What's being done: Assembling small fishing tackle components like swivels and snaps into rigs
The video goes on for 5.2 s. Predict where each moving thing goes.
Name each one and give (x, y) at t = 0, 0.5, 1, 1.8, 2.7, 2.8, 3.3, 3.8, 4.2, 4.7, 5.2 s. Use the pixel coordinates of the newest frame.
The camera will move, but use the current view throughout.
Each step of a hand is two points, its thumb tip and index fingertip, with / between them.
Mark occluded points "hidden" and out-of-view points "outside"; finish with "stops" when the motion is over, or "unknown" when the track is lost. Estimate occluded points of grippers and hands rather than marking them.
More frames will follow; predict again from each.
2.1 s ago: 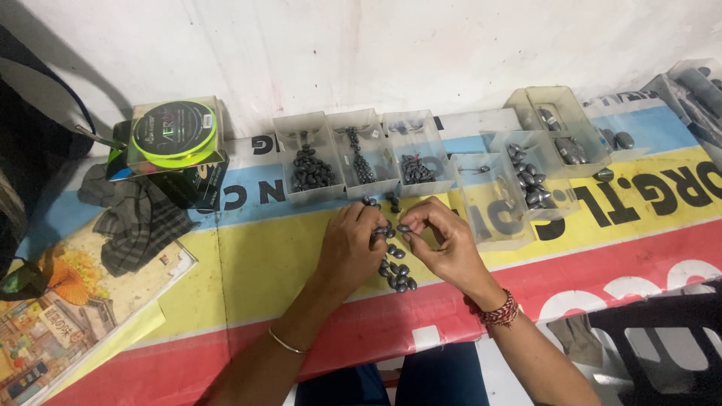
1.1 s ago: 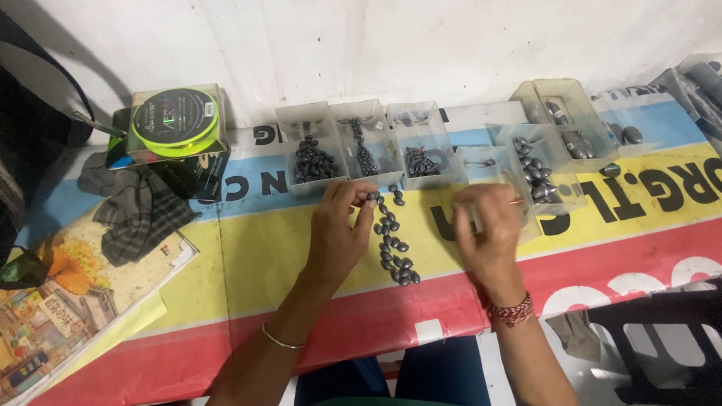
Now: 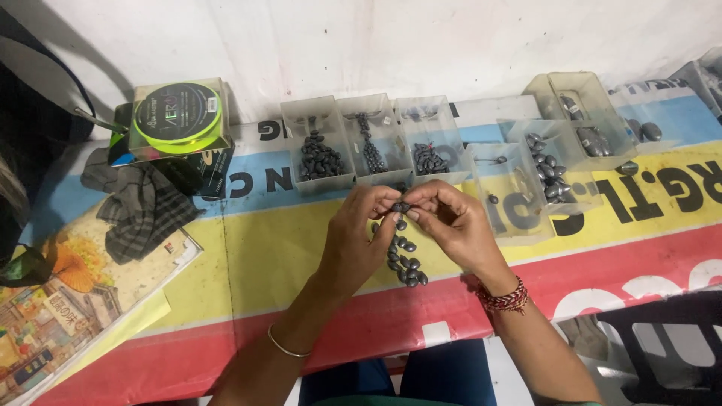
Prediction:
oval lead sinker: (396, 208) (381, 200) (375, 195) (387, 199) (400, 210) (400, 210) (404, 214) (403, 214) (382, 197) (387, 209) (401, 219)
oval lead sinker: (404, 208) (450, 194) (501, 178) stops
oval lead sinker: hidden hidden hidden (400, 196) (409, 209) (409, 209) (410, 210) (411, 215) hidden hidden hidden
left hand: (395, 212)/(395, 191) (380, 210)/(382, 191) (376, 200)/(376, 181) (386, 206)/(386, 188) (399, 217)/(402, 198) (399, 216)/(402, 197) (402, 219)/(405, 196) (402, 220)/(404, 196) (382, 203)/(382, 184) (385, 217)/(390, 202) (398, 224)/(404, 211)
right hand: (406, 214)/(403, 198) (504, 170)/(503, 163) (386, 239)/(381, 234) (405, 213)/(402, 199) (408, 213)/(409, 200) (406, 214)/(406, 200) (411, 214)/(410, 199) (412, 215)/(410, 206) (498, 171)/(498, 170) (441, 208)/(443, 206) (419, 222)/(414, 216)

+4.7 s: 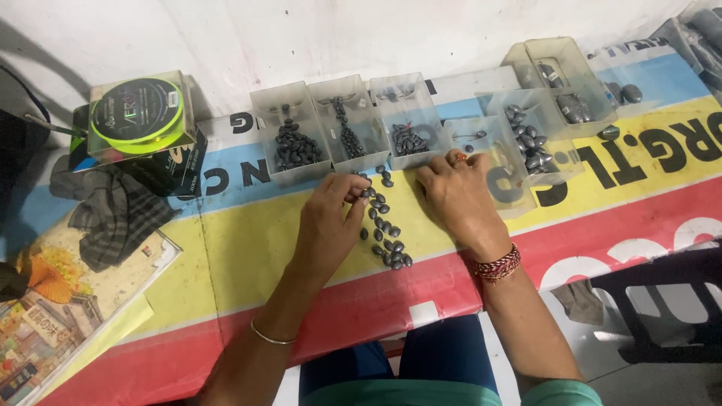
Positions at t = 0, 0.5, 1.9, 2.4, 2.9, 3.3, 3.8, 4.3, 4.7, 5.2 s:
oval lead sinker: (365, 193) (380, 202) (363, 191) (375, 193) (363, 183) (361, 184) (372, 194) (379, 196) (382, 197) (364, 186)
oval lead sinker: hidden hidden (387, 191) (381, 194) (456, 146) hidden hidden hidden hidden hidden
oval lead sinker: hidden hidden hidden hidden hidden (381, 208) (384, 202) (387, 200) (390, 196) (460, 149)
left hand: (364, 201)/(368, 185) (378, 208)/(382, 193) (364, 194)/(365, 181) (375, 197)/(373, 178) (364, 191)/(362, 176) (361, 190)/(360, 177) (370, 198)/(372, 183) (378, 201)/(378, 184) (381, 202)/(381, 186) (366, 193)/(363, 176)
right hand: (422, 188)/(424, 186) (399, 203)/(392, 197) (383, 196)/(384, 190) (385, 197)/(381, 187) (459, 151)/(460, 141) (387, 210)/(379, 210) (391, 209)/(387, 199) (388, 205)/(383, 189) (390, 203)/(388, 190) (465, 153)/(463, 143)

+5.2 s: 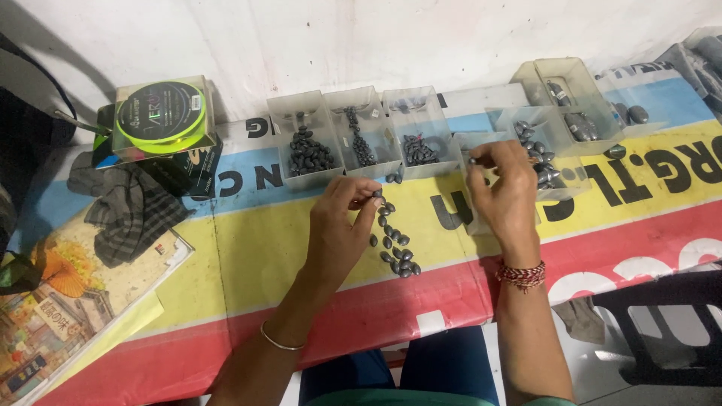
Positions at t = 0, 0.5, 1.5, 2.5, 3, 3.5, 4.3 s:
oval lead sinker: (377, 194) (377, 197) (389, 203) (376, 192) (377, 197) (388, 204) (376, 192)
right hand: (476, 166)/(475, 156) (390, 215)/(384, 211) (394, 206)/(394, 199) (391, 190)/(382, 186) (405, 196)/(402, 192) (394, 211)/(391, 196) (477, 154)/(480, 150)

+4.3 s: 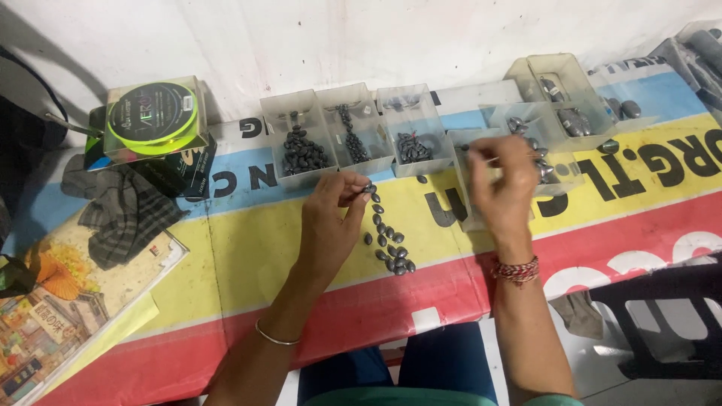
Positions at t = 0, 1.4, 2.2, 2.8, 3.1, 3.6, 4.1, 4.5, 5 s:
oval lead sinker: (369, 189) (378, 201) (357, 180) (347, 178) (347, 177) (352, 181) (365, 185) (355, 179) (351, 179)
oval lead sinker: hidden (391, 199) (461, 148) hidden hidden hidden hidden hidden hidden
left hand: (367, 194)/(365, 180) (378, 204)/(378, 192) (354, 185)/(349, 174) (348, 181)/(341, 172) (348, 182)/(342, 172) (355, 185)/(350, 174) (365, 189)/(364, 175) (356, 185)/(355, 171) (351, 182)/(351, 171)
right hand: (470, 150)/(472, 146) (388, 207)/(388, 193) (466, 159)/(470, 153) (367, 195)/(356, 183) (360, 190)/(367, 183) (362, 189)/(367, 188) (373, 188)/(372, 171) (429, 159)/(427, 146) (383, 186)/(377, 185)

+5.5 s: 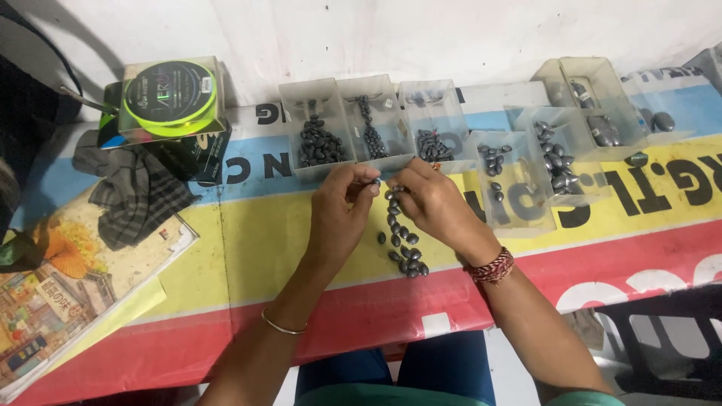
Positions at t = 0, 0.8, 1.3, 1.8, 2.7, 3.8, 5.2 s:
oval lead sinker: (376, 182) (390, 190) (392, 192) (384, 184) (387, 189) (376, 181) (382, 184)
oval lead sinker: (397, 189) (397, 186) (400, 186) (519, 136) hidden hidden hidden
left hand: (375, 184)/(375, 170) (388, 193)/(391, 180) (390, 197)/(392, 183) (382, 188)/(381, 173) (384, 191)/(386, 178) (376, 185)/(374, 171) (381, 187)/(380, 171)
right hand: (397, 194)/(391, 187) (400, 191)/(393, 175) (405, 184)/(390, 176) (519, 138)/(524, 133) (396, 202)/(396, 189) (419, 188)/(419, 184) (509, 147)/(511, 146)

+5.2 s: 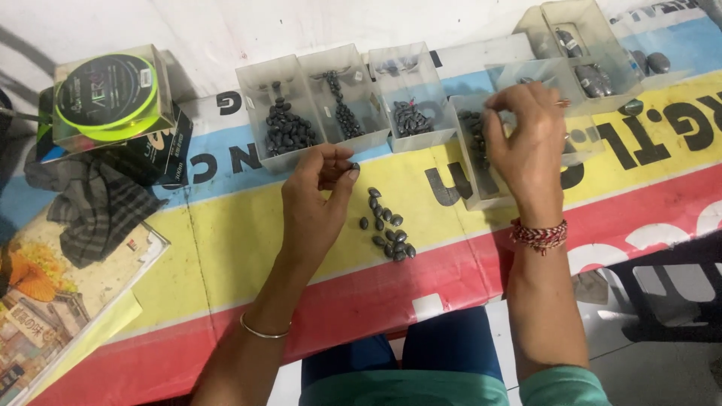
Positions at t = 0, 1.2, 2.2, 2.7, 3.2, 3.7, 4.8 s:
oval lead sinker: (354, 167) (371, 182) (324, 161) (330, 165) (335, 168) (348, 169) (325, 151)
oval lead sinker: (373, 192) (386, 176) hidden hidden hidden hidden hidden
oval lead sinker: hidden hidden hidden hidden hidden (358, 166) (493, 119)
left hand: (353, 171)/(350, 153) (369, 183)/(369, 165) (326, 169)/(320, 151) (318, 171)/(316, 154) (333, 173)/(335, 156) (344, 176)/(347, 160) (324, 159)/(321, 141)
right hand: (490, 111)/(491, 109) (383, 186)/(381, 171) (346, 180)/(342, 176) (355, 173)/(354, 173) (360, 170)/(359, 166) (363, 168)/(362, 167) (496, 127)/(502, 111)

